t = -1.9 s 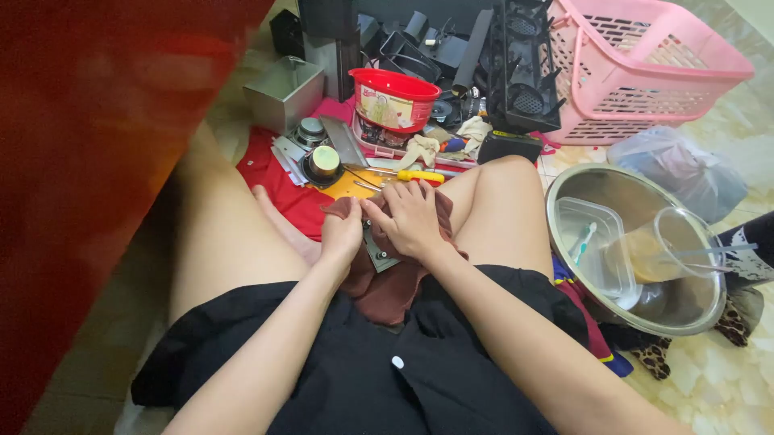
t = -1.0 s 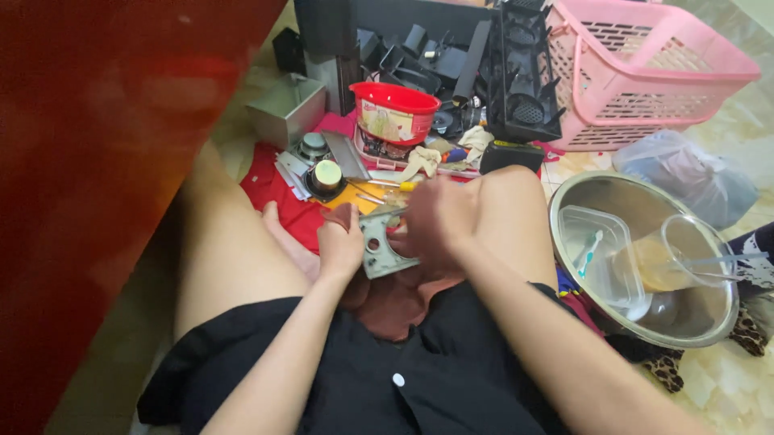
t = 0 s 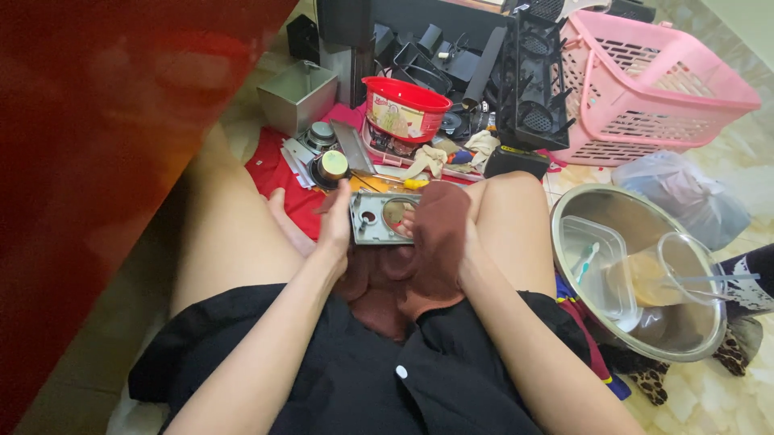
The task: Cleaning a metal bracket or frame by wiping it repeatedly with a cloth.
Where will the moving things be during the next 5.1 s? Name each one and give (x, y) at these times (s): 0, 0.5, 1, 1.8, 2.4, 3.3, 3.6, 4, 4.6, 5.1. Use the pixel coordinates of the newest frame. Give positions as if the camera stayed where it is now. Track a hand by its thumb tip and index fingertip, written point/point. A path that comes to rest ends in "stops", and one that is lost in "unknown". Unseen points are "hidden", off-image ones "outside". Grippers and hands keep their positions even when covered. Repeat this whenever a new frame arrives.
gray rectangular frame with round holes: (394, 217) (392, 218) (395, 220) (396, 219) (389, 203) (363, 171) (400, 185) (408, 201) (385, 191) (413, 222)
brown cloth: (414, 261) (407, 259) (407, 260) (411, 258) (408, 249) (386, 247) (385, 252) (391, 256) (391, 256) (407, 269)
left hand: (351, 181)/(355, 193) (366, 185)/(352, 202) (364, 182)/(360, 201) (387, 206)/(363, 215) (365, 181)/(351, 203) (328, 169)/(335, 181) (370, 186)/(355, 198) (385, 191)/(374, 198) (355, 178)/(350, 182) (387, 199)/(385, 204)
right hand: (420, 227)/(408, 215) (389, 220)/(415, 212) (444, 187)/(435, 185) (458, 190)/(440, 197) (472, 177)/(439, 180) (424, 197)/(405, 212) (393, 204)/(392, 194) (444, 179)/(417, 188) (457, 180)/(446, 185) (467, 159)/(472, 159)

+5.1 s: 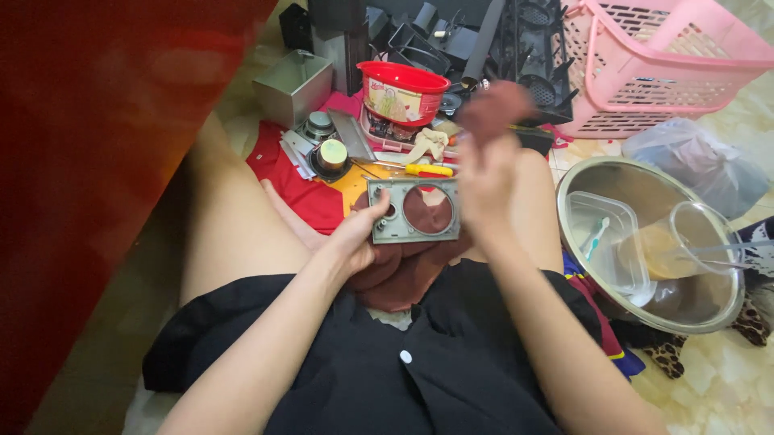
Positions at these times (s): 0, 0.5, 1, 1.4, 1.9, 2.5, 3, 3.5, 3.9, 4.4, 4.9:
gray rectangular frame with round holes: (414, 210) (405, 222) (402, 225) (398, 230) (409, 226) (411, 230) (403, 229) (404, 230) (407, 230) (398, 210) (410, 221)
left hand: (385, 189)/(385, 194) (365, 196)/(379, 196) (353, 180)/(384, 189) (351, 185)/(383, 193) (378, 190)/(388, 200) (388, 205)/(378, 209) (372, 197)/(380, 204) (376, 197)/(383, 204) (386, 202)/(386, 209) (356, 196)/(359, 199) (363, 192)/(373, 200)
right hand: (464, 143)/(470, 142) (374, 205)/(377, 196) (377, 216)/(383, 199) (365, 222)/(380, 212) (409, 198)/(406, 197) (448, 187)/(449, 189) (390, 214)/(377, 187) (394, 207)/(387, 191) (431, 183)/(433, 186) (472, 172)/(461, 175) (477, 173)/(428, 175)

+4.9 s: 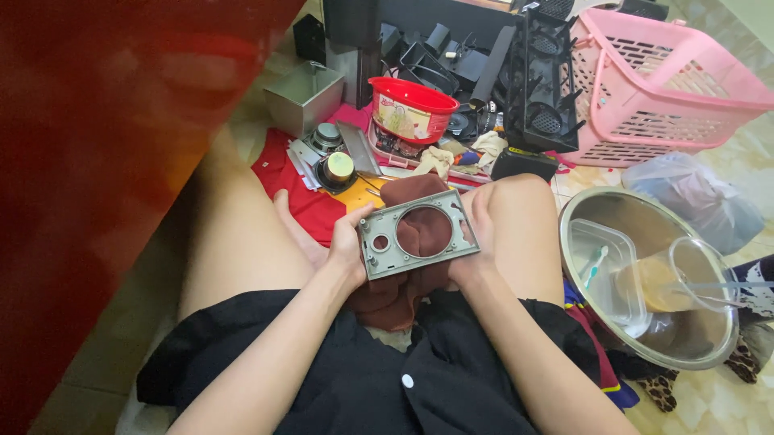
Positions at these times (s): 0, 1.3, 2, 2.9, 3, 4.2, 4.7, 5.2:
left hand: (371, 203)/(380, 211) (372, 199)/(385, 214) (409, 199)/(389, 209) (402, 199)/(387, 211) (400, 198)/(383, 211) (403, 207)/(385, 217) (405, 211)/(388, 218) (396, 193)/(399, 210)
right hand: (487, 190)/(437, 189) (486, 185)/(445, 185) (487, 183)/(451, 184) (477, 185)/(455, 192) (475, 185)/(454, 193) (460, 183)/(449, 205) (457, 188)/(449, 211) (456, 190)/(449, 207)

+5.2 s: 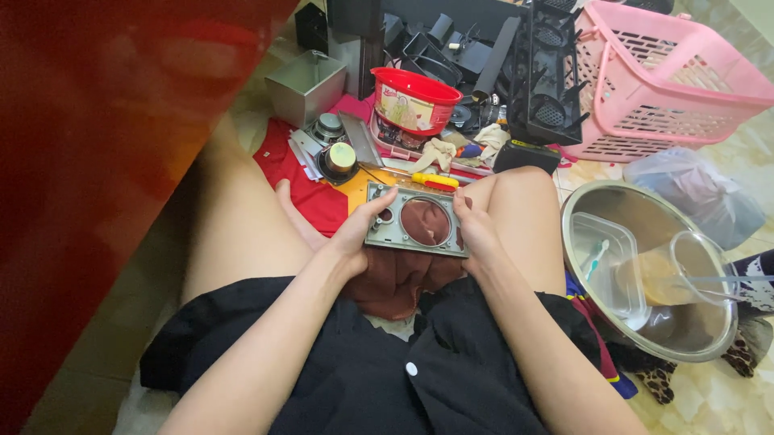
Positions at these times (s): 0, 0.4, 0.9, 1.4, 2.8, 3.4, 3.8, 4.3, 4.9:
gray rectangular frame with round holes: (417, 220) (415, 220) (431, 204) (423, 213) (410, 230) (416, 217) (401, 200) (390, 193) (422, 210)
left hand: (397, 186)/(400, 203) (397, 192)/(401, 200) (369, 178)/(384, 186) (386, 184)/(401, 187) (366, 176)/(398, 187) (369, 169)/(412, 181) (365, 180)/(382, 178) (366, 183)/(365, 180) (411, 201)/(394, 200)
right hand: (457, 183)/(450, 201) (457, 185)/(449, 202) (485, 189)/(475, 196) (472, 183)/(461, 192) (446, 184)/(434, 195) (461, 178)/(449, 188) (476, 177)/(465, 174) (495, 169)/(445, 171) (497, 170)/(444, 179)

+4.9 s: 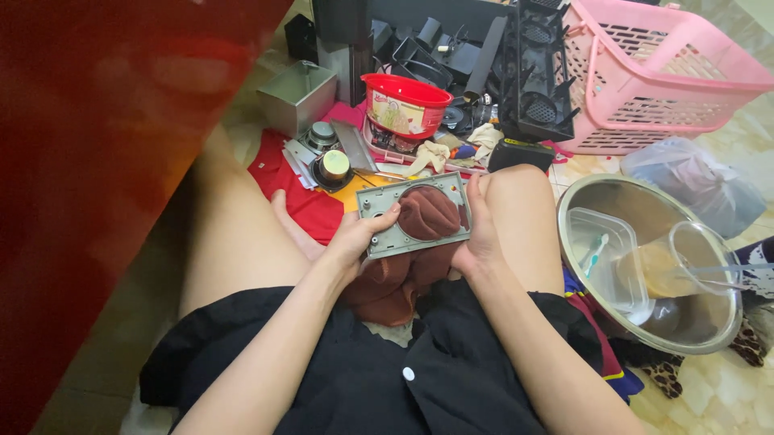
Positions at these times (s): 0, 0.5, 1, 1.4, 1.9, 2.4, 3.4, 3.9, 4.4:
gray rectangular frame with round holes: (414, 214) (392, 202) (390, 213) (394, 215) (380, 210) (367, 208) (356, 193) (378, 208) (385, 208)
left hand: (401, 205)/(386, 205) (380, 189)/(369, 194) (380, 197)/(367, 203) (386, 201)/(377, 201) (370, 194)/(365, 197) (357, 191)/(351, 197) (337, 177)/(324, 183) (375, 188)/(358, 193) (383, 190)/(362, 196)
right hand: (484, 170)/(433, 182) (481, 179)/(450, 182) (432, 194)/(433, 198) (432, 194)/(438, 200) (425, 197)/(429, 197) (421, 202)/(422, 200) (440, 188)/(440, 181) (425, 198)/(427, 204) (439, 190)/(435, 220)

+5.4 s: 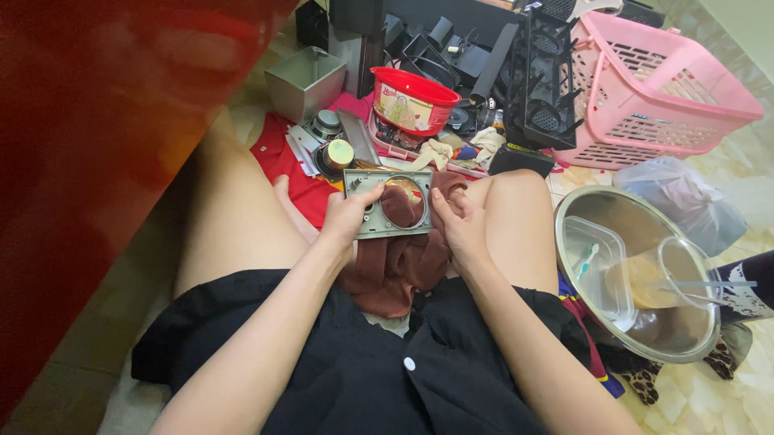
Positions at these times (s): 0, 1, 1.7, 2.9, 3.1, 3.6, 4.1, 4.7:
gray rectangular frame with round holes: (388, 203) (390, 206) (375, 194) (380, 197) (387, 205) (355, 185) (384, 202) (343, 180)
brown cloth: (399, 249) (397, 247) (394, 239) (393, 241) (394, 244) (391, 237) (394, 245) (386, 236)
left hand: (389, 181)/(368, 191) (389, 184)/(374, 190) (372, 175)/(359, 181) (375, 177)/(359, 187) (385, 184)/(367, 192) (347, 160)/(331, 175) (381, 181)/(369, 188) (334, 161)/(299, 168)
right hand: (438, 189)/(439, 195) (436, 186)/(431, 213) (444, 178)/(435, 206) (457, 179)/(444, 185) (448, 180)/(437, 187) (442, 181)/(433, 190) (449, 186)/(441, 186) (437, 184)/(427, 196)

